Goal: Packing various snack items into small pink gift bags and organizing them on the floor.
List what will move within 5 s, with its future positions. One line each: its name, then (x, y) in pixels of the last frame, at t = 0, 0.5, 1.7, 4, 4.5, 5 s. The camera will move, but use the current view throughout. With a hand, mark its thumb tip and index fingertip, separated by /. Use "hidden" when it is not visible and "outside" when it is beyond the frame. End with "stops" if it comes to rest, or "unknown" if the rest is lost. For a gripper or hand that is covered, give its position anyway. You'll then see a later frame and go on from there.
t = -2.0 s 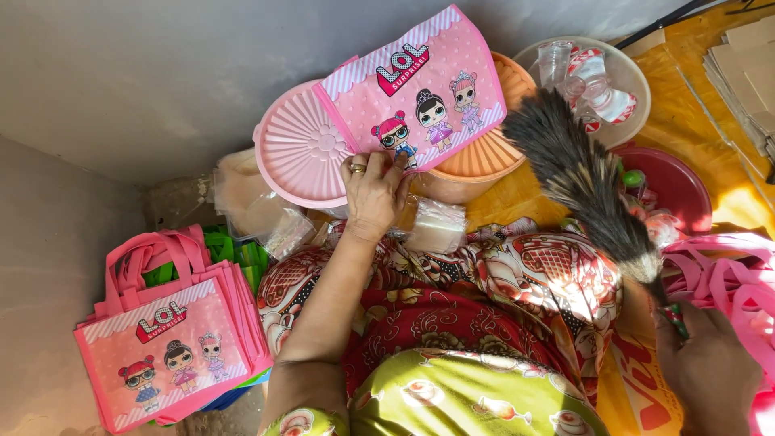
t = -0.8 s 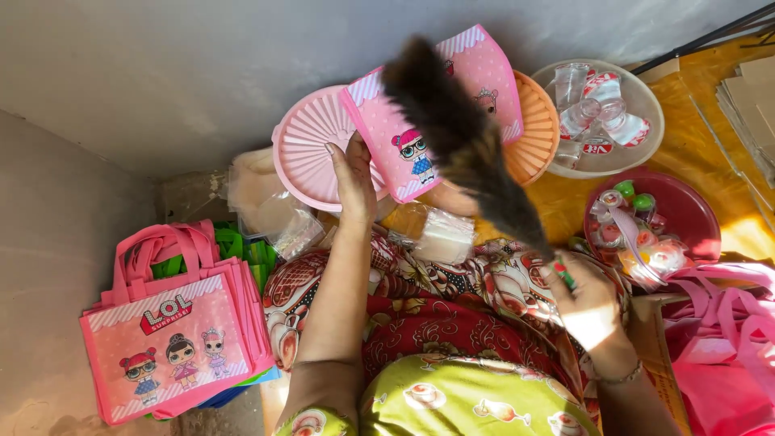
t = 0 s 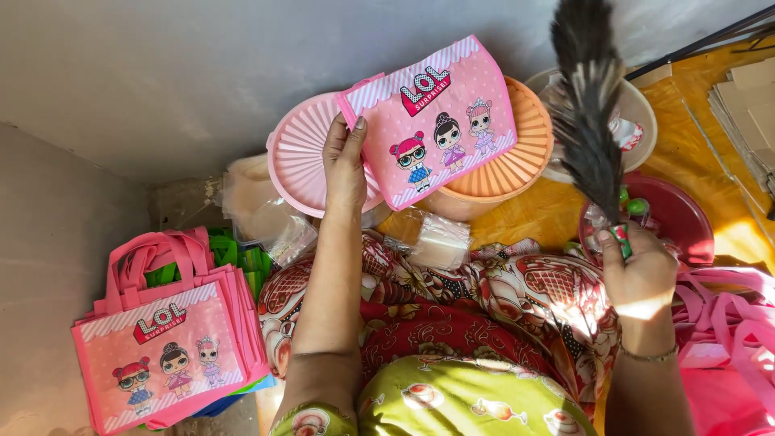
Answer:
pink LOL Surprise gift bag: (430, 121) (433, 128) (432, 127) (410, 124) (427, 107) (438, 108)
dark feather duster: (591, 127) (575, 137) (604, 120) (485, 188) (439, 207) (414, 174)
left hand: (363, 124)/(364, 110) (373, 131)/(366, 113) (381, 117)/(381, 104) (375, 122)/(387, 115) (358, 112)/(369, 103) (351, 127)/(366, 129)
right hand: (601, 233)/(613, 224) (615, 229)/(625, 221) (652, 241)/(668, 220) (537, 289)/(538, 276) (518, 306)/(516, 288) (523, 273)/(520, 248)

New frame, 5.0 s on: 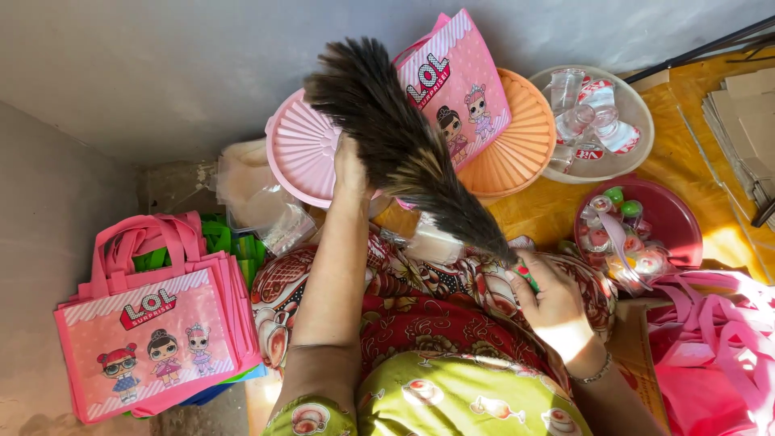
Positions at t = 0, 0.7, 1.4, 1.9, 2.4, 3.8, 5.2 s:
pink LOL Surprise gift bag: (446, 101) (456, 102) (440, 112) (480, 121) (508, 120) (496, 114) outside
dark feather duster: (418, 167) (432, 152) (552, 201) (541, 187) (624, 229) (534, 249) (759, 298)
left hand: (356, 116)/(371, 118) (360, 105)/(381, 93) (403, 86)/(395, 86) (486, 54)/(478, 53) (512, 76)/(505, 82) (487, 109)/(475, 85) outside
right hand: (522, 270)/(520, 245) (518, 264)/(519, 244) (592, 313)/(592, 303) (598, 333)/(599, 312) (651, 371)/(657, 351) (518, 305)/(533, 280) unknown

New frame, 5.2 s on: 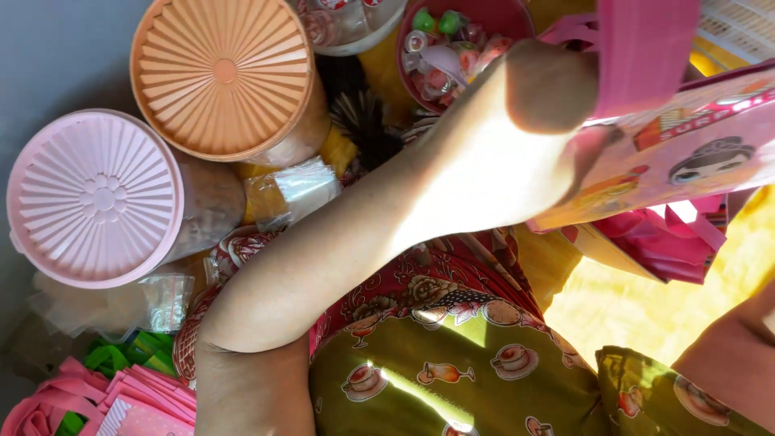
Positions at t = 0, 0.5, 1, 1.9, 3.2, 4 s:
pink LOL Surprise gift bag: (672, 151) (696, 50) (527, 16) (575, 2) (590, 80) (595, 84)
left hand: (598, 120)/(600, 115) outside/(590, 23) outside outside (536, 110)/(521, 120) (519, 99)/(533, 78)

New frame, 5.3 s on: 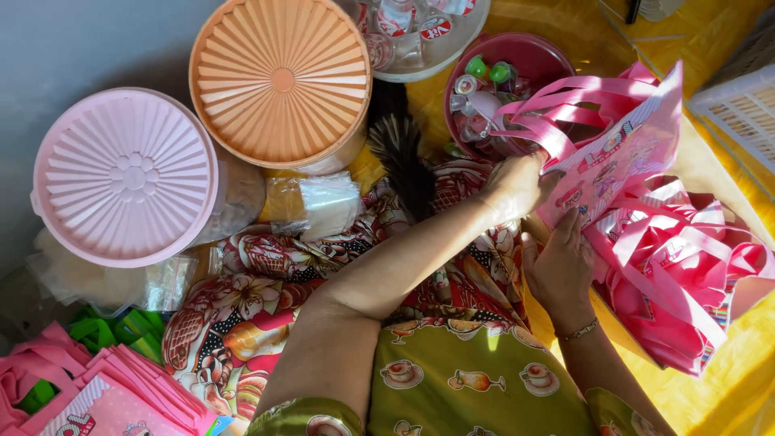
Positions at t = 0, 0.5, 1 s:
pink LOL Surprise gift bag: (609, 163) (589, 167) (562, 182)
left hand: (554, 176)/(542, 171) (553, 169)/(535, 155) (402, 216)/(401, 199)
right hand: (523, 233)/(573, 211) (606, 150)/(627, 117) (487, 198)/(478, 186)

